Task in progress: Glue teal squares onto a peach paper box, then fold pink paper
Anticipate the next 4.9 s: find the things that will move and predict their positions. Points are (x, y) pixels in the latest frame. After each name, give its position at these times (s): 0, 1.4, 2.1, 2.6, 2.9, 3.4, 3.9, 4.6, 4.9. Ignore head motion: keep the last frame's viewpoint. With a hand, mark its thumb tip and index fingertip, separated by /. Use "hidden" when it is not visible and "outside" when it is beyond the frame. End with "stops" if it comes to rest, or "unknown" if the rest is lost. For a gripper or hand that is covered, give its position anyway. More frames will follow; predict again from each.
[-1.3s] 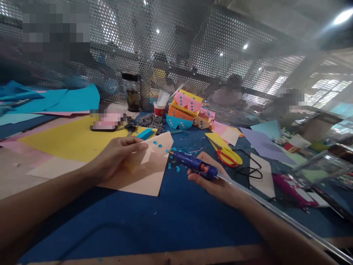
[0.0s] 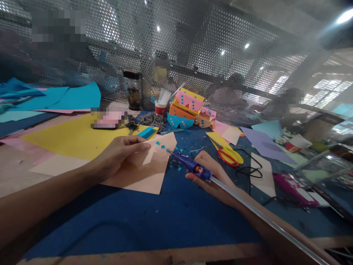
blue hot glue gun: (192, 166) (191, 167) (201, 138) (194, 141) (197, 140) (204, 137) (207, 138) (195, 146) (195, 147)
peach paper box with teal squares: (159, 146) (159, 146) (167, 160) (167, 162) (171, 160) (174, 157) (167, 151) stops
small teal paper square: (168, 150) (168, 151) (175, 164) (175, 167) (179, 166) (184, 163) (178, 156) stops
left hand: (151, 145)/(145, 148) (149, 146)/(146, 148) (159, 156)/(155, 159) (160, 158)/(156, 160) (159, 158)/(157, 158) (159, 156)/(156, 157) (155, 151)/(151, 153) (154, 149)/(150, 153) (154, 148)/(152, 151)
right hand: (187, 176)/(193, 175) (186, 180)/(191, 174) (190, 145)/(190, 149) (182, 149)/(184, 151) (186, 148)/(187, 151) (192, 144)/(191, 147) (194, 144)/(193, 146) (186, 153)/(187, 156) (186, 153)/(187, 155)

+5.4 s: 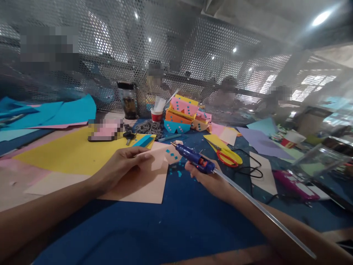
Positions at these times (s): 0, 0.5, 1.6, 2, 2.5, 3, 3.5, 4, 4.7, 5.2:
blue hot glue gun: (195, 158) (182, 173) (176, 174) stops
small teal paper square: (176, 158) (176, 161) (181, 164) stops
right hand: (186, 167)/(188, 169) (175, 182)/(180, 182) (172, 184)/(171, 174) (171, 184)/(172, 177) (172, 183)/(173, 178) (172, 183)/(173, 178) (172, 184)/(177, 183) (173, 185)/(177, 182) (175, 184)/(176, 182) (177, 184)/(180, 184)

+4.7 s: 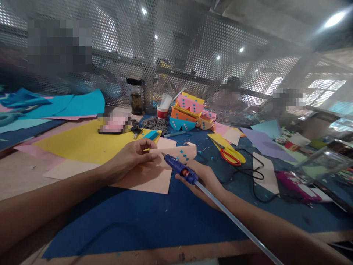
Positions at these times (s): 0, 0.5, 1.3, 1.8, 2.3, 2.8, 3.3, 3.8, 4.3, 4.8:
blue hot glue gun: (181, 169) (181, 169) (194, 161) (206, 149) (197, 158) (196, 160) (195, 160) (195, 159) (196, 158) (197, 161)
peach paper box with teal squares: (174, 153) (174, 153) (170, 147) (162, 135) (161, 137) (161, 137) (161, 138) (161, 137) (161, 137) (167, 143)
small teal paper square: (188, 159) (187, 158) (180, 143) (176, 134) (175, 136) (175, 136) (175, 137) (175, 137) (175, 137) (181, 142)
small teal paper square: hidden hidden hidden hidden hidden hidden hidden hidden (178, 156) (171, 149)
left hand: (161, 154)/(155, 149) (160, 154)/(154, 149) (157, 150)/(152, 145) (148, 140)/(143, 137) (147, 141)/(141, 137) (148, 141)/(142, 137) (148, 141)/(142, 136) (148, 141)/(141, 137) (149, 142)/(141, 137) (154, 147)/(149, 141)
right hand: (180, 177)/(181, 175) (182, 178)/(184, 177) (184, 171)/(188, 172) (197, 159)/(198, 160) (193, 167)/(196, 168) (193, 169)/(195, 169) (192, 169)/(194, 168) (191, 168)/(194, 167) (192, 167)/(194, 166) (190, 170)/(197, 172)

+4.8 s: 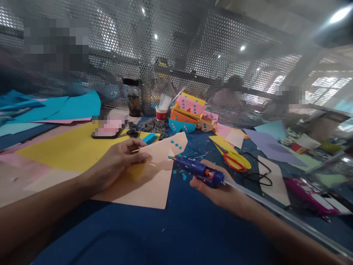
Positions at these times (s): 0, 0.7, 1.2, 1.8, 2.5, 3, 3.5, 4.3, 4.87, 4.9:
blue hot glue gun: (199, 170) (189, 178) (188, 178) (187, 179) (191, 179) (208, 158) (189, 177) stops
peach paper box with teal squares: (165, 149) (173, 152) (174, 153) (174, 152) (172, 151) (161, 144) (171, 153) stops
small teal paper square: (180, 148) (189, 151) (190, 152) (190, 151) (188, 151) (177, 142) (187, 154) stops
small teal paper square: (169, 157) (162, 159) (162, 160) (162, 160) (160, 158) (151, 148) (158, 157) stops
left hand: (150, 155)/(145, 147) (157, 165)/(152, 157) (159, 166)/(153, 158) (158, 166)/(152, 159) (156, 164)/(150, 156) (149, 153)/(142, 148) (155, 162)/(149, 155) (156, 164)/(150, 157) stops
right hand: (190, 182)/(199, 182) (182, 186)/(186, 188) (181, 185)/(188, 189) (181, 187)/(188, 188) (183, 185)/(189, 189) (197, 169)/(200, 169) (183, 188)/(194, 190) stops

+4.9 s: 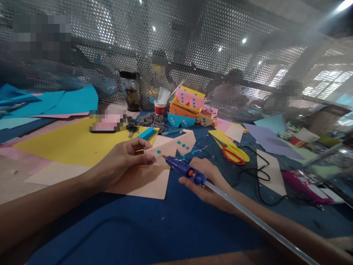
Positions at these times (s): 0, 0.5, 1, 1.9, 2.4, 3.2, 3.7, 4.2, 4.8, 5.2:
blue hot glue gun: (185, 169) (185, 169) (185, 170) (185, 170) (194, 165) (211, 148) (203, 155) stops
peach paper box with teal squares: (172, 146) (172, 147) (172, 146) (171, 146) (170, 144) (159, 133) (159, 133) (159, 134) stops
small teal paper square: (188, 148) (188, 148) (188, 149) (188, 148) (186, 145) (174, 130) (174, 131) (175, 132) stops
small teal paper square: (158, 152) (159, 152) (159, 152) (159, 152) (157, 149) (148, 138) stops
small teal paper square: hidden hidden hidden hidden hidden hidden hidden (183, 159) (183, 159) (177, 154)
left hand: (155, 157)/(149, 151) (155, 157)/(149, 151) (155, 157)/(149, 151) (154, 156)/(149, 150) (154, 154)/(148, 148) (145, 144)/(138, 139) stops
right hand: (181, 179)/(192, 181) (181, 178)/(194, 182) (181, 179)/(195, 183) (181, 179)/(195, 182) (184, 176)/(195, 177) (203, 160)/(205, 162) (199, 164)/(198, 157) (201, 167)/(199, 163) (202, 169)/(200, 166) (199, 168)/(200, 166)

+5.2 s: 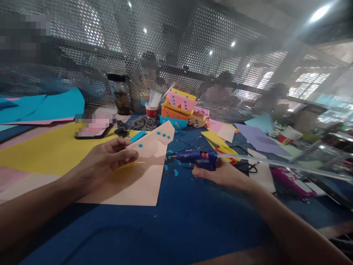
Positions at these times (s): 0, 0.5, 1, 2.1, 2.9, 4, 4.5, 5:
blue hot glue gun: (197, 158) (186, 167) (181, 173) (181, 175) (178, 172) (177, 182) (177, 184) (176, 185)
peach paper box with teal squares: (152, 141) (160, 146) (161, 147) (162, 147) (159, 145) (162, 150) (163, 152) (163, 155)
small teal paper square: (168, 138) (177, 145) (178, 145) (178, 146) (175, 144) (178, 151) (179, 155) (179, 157)
small teal paper square: (140, 145) (148, 153) (149, 153) (149, 154) (146, 152) (148, 154) (149, 156) (149, 157)
small teal paper square: (169, 158) (156, 158) (154, 159) (156, 158) (153, 154) (154, 160) (153, 162) (152, 163)
left hand: (136, 151)/(130, 146) (144, 158)/(138, 152) (145, 159)/(138, 153) (145, 160)/(138, 155) (143, 156)/(135, 151) (144, 158)/(140, 152) (146, 159)/(141, 153) (146, 161)/(140, 154)
right hand: (192, 171)/(192, 168) (177, 179)/(186, 178) (175, 182)/(186, 184) (176, 184)/(184, 182) (173, 180)/(180, 180) (183, 182)/(181, 183) (189, 179)/(183, 179) (193, 170)/(184, 174)

